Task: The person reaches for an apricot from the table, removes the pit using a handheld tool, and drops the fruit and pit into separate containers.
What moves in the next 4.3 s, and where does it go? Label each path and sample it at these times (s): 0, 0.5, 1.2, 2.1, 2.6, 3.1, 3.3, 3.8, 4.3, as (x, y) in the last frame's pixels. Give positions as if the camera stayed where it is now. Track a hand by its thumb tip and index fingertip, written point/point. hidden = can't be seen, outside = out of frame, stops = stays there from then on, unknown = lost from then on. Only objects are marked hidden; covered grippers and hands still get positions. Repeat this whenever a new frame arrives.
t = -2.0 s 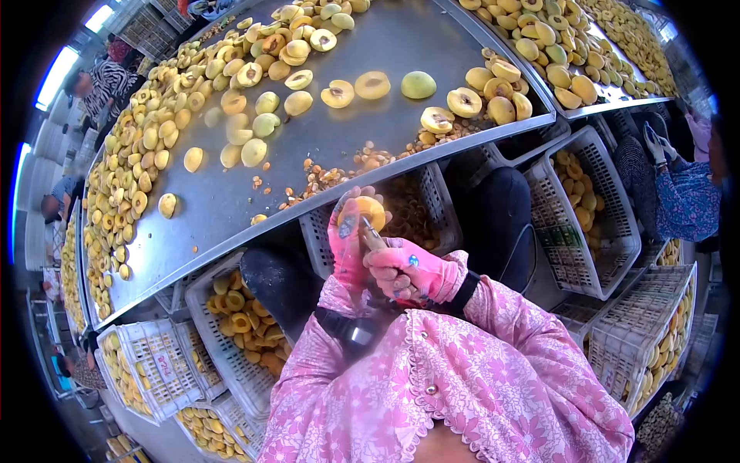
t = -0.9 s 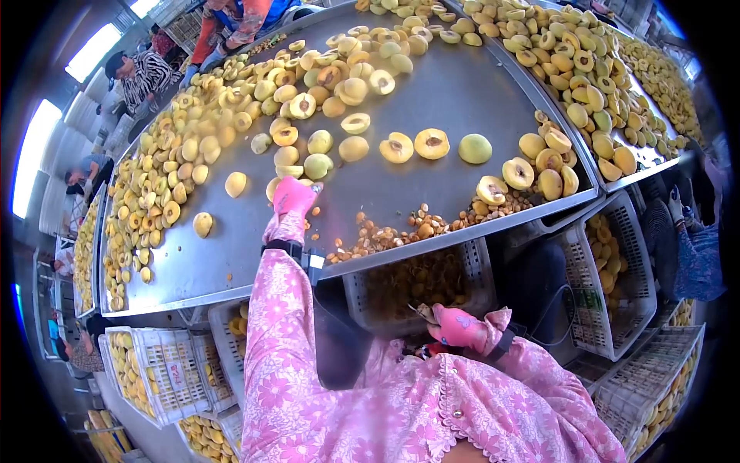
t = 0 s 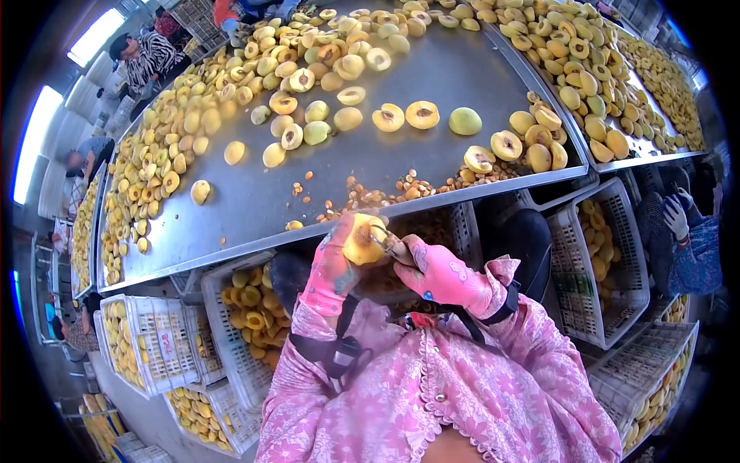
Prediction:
pitting tool with metal loop: (394, 245) (401, 252) (403, 262) (405, 278) (403, 280) (405, 274) (403, 273) (409, 249) (402, 240)
yellow apricot half: (365, 240) (382, 250) (388, 254) (399, 262) (273, 257) (258, 254) hidden hidden hidden
yellow apricot half: (291, 137) (291, 137) (291, 137) (291, 137) (291, 137) (291, 137) (291, 137) (309, 172) (373, 227)
left hand: (341, 213)/(371, 213) (366, 218)/(392, 223) (395, 238)/(392, 232) (401, 241)/(405, 240) (267, 240)/(268, 233) (257, 231)/(245, 231) (270, 158)/(258, 166) (295, 162)/(314, 159) (349, 208)/(375, 198)
right hand: (399, 268)/(404, 253) (405, 275)/(410, 263) (413, 284)/(418, 272) (411, 299)/(418, 303) (415, 292)/(422, 292) (417, 288)/(423, 281) (410, 285)/(417, 277) (414, 269)/(416, 254) (405, 263)/(413, 252)

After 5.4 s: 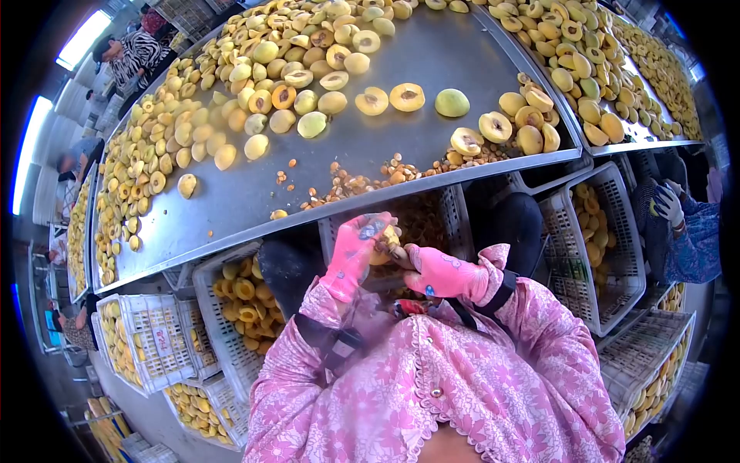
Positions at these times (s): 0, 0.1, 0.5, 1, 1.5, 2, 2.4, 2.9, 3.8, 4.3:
pitting tool with metal loop: (398, 252) (398, 255) (397, 271) (420, 242) (415, 228) (412, 225) (385, 234) (390, 237) (392, 260) (389, 264)
yellow apricot half: (383, 242) (384, 244) (391, 251) (350, 242) hidden hidden hidden hidden hidden hidden
greenish-yellow apricot half: (312, 124) (312, 124) (312, 124) (312, 124) (312, 124) (326, 179) (352, 228) (366, 236) (373, 258) (365, 256)
left hand: (384, 216)/(390, 218) (386, 220)/(390, 222) (391, 228)/(397, 229) (345, 222)/(349, 213) (311, 129)/(301, 113) (304, 159)/(342, 155) (322, 203)/(358, 202) (347, 211)/(373, 208) (379, 243)/(375, 239) (377, 247)/(370, 245)
right hand: (404, 276)/(407, 264) (404, 281)/(408, 272) (401, 295)/(401, 295) (419, 268)/(422, 264) (413, 250)/(414, 248) (409, 247)/(409, 239) (388, 257)/(393, 242) (393, 256)/(401, 245) (402, 279)/(403, 269) (400, 282)/(401, 267)

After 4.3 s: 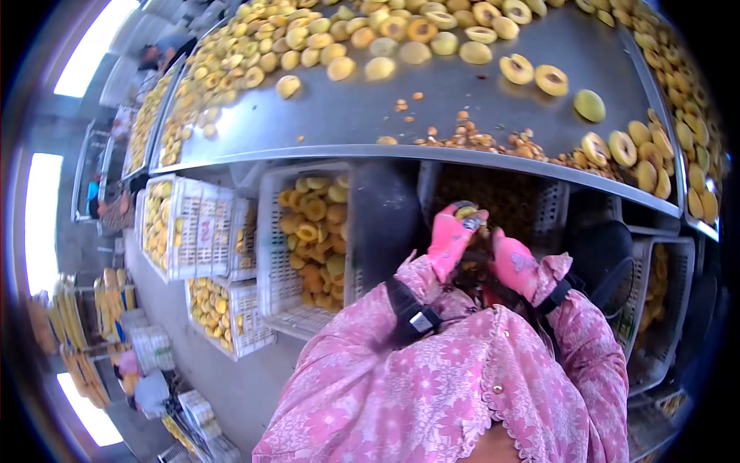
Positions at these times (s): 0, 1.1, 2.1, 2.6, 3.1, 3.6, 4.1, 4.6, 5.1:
pitting tool with metal loop: (486, 235) (482, 246) (478, 255) (462, 260) (492, 250) (523, 218) (547, 226) (534, 229) (539, 256)
greenish-yellow apricot half: (468, 216) (471, 227) (483, 227) (473, 223) (424, 209) hidden hidden hidden hidden
yellow apricot half: (517, 69) (517, 69) (517, 69) (517, 69) (517, 69) (517, 69) (531, 90) (536, 203) (514, 228)
left hand: (484, 213)/(475, 208) (476, 207)/(476, 213) (484, 213)/(487, 216) (473, 206)/(474, 211) (403, 189)/(424, 185) (377, 97)/(370, 85) (536, 96)/(528, 75) (527, 174)/(544, 184) (509, 203)/(528, 208)
right hand: (489, 257)/(496, 244) (484, 264)/(485, 263) (478, 275)/(489, 274) (463, 280)/(474, 278) (481, 276)/(490, 271) (513, 245)/(513, 248) (538, 248)/(534, 245) (526, 258)/(524, 240) (529, 281)/(528, 268)

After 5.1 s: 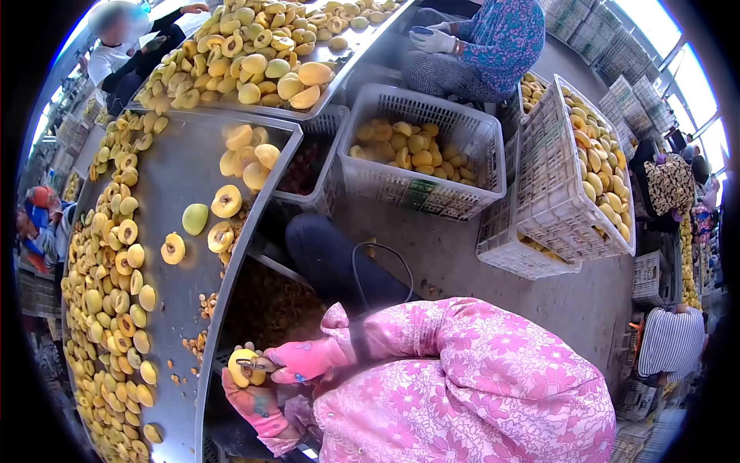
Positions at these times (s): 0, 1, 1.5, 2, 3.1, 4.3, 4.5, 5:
pitting tool with metal loop: (259, 363) (261, 365) (273, 362) (273, 374) (266, 374) (224, 353) (231, 351) (233, 365)
yellow apricot half: (245, 367) (246, 369) (253, 365) (260, 371) hidden hidden hidden hidden
yellow apricot half: (147, 297) (147, 297) (147, 297) (147, 297) (147, 297) (212, 355) stops
apricot pit: hidden hidden hidden hidden hidden (206, 359) (210, 360) (231, 380)
left hand: (224, 369)/(236, 347) (224, 371)/(230, 352) (238, 360)/(238, 352) (248, 362)/(251, 355) (159, 405)/(152, 404) (181, 357)/(191, 341) (186, 357)/(192, 342) (201, 350)/(202, 340)
right hand: (273, 381)/(272, 370) (275, 381)/(274, 367) (291, 373)/(286, 363) (289, 387)/(297, 384) (285, 377)/(285, 371) (237, 369)/(235, 356) (248, 365)/(241, 356) (245, 378)/(252, 377)

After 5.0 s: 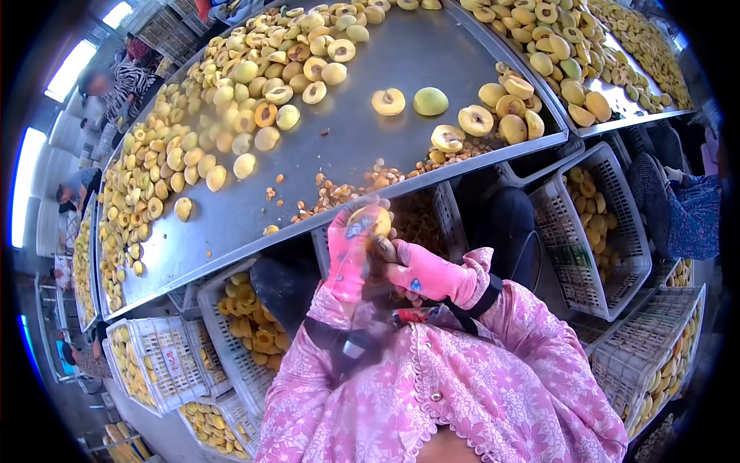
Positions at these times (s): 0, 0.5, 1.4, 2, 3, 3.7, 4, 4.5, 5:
pitting tool with metal loop: (385, 248) (386, 271) (446, 228) (391, 231) (380, 251) (369, 265) (372, 272) (407, 264) (427, 240)
yellow apricot half: (370, 222) (277, 246) hidden hidden hidden hidden hidden hidden hidden
yellow apricot half: (388, 102) (388, 102) (406, 113) (356, 221) (366, 239) (306, 242) hidden hidden hidden
yellow apricot half: (447, 138) (447, 138) (447, 138) (447, 138) (447, 138) (447, 138) (447, 138) (449, 139) (395, 144)
apricot pit: (360, 254) (352, 278) hidden hidden hidden hidden hidden hidden hidden
apricot pit: hidden hidden hidden (356, 221) hidden (350, 237) hidden hidden hidden
left hand: (372, 209)/(376, 200) (266, 230)/(264, 221) (411, 109)/(404, 100) (332, 198)/(357, 190) (364, 216)/(369, 213) (279, 225)/(296, 213) (223, 265)/(213, 259) (456, 128)/(438, 119) (398, 132)/(401, 126)
right hand: (385, 268)/(389, 273) (397, 289)/(398, 280) (455, 251)/(456, 251) (397, 258)/(401, 260) (391, 273)/(394, 261) (384, 303)/(383, 296) (390, 293)/(391, 286) (420, 278)/(423, 285) (437, 267)/(441, 258)

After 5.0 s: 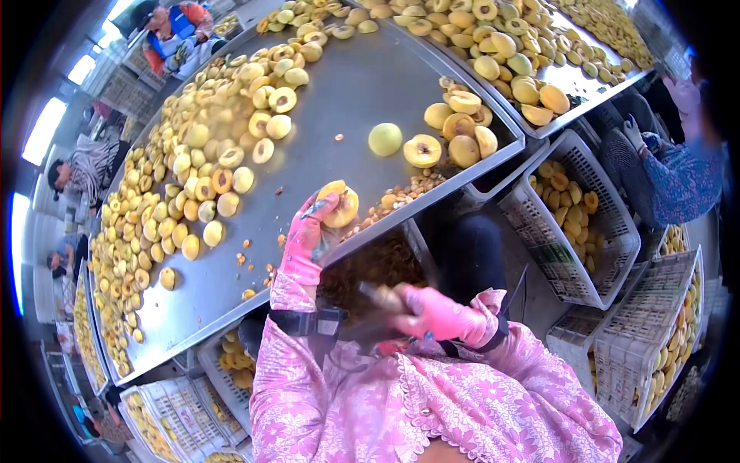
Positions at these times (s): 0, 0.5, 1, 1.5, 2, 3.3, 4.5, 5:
pitting tool with metal loop: (382, 296) (353, 247) (328, 279) (333, 312) (333, 312) (326, 327) (367, 322) (388, 278)
yellow apricot half: (338, 204) (303, 290) (320, 297) (309, 301) (314, 307) (320, 301) (247, 333) hidden
left hand: (334, 196)/(339, 186) (291, 288)/(294, 272) (307, 294)/(308, 276) (276, 295)/(293, 277) (282, 300)/(298, 284) (313, 295)/(318, 284) (252, 332)/(244, 327) (206, 388)/(195, 381)
right hand: (394, 322)/(399, 310) (343, 263)/(347, 252) (324, 298)/(328, 284) (345, 334)/(344, 333) (339, 336)/(339, 319) (334, 347)/(346, 348) (381, 340)/(386, 328) (400, 304)/(408, 286)

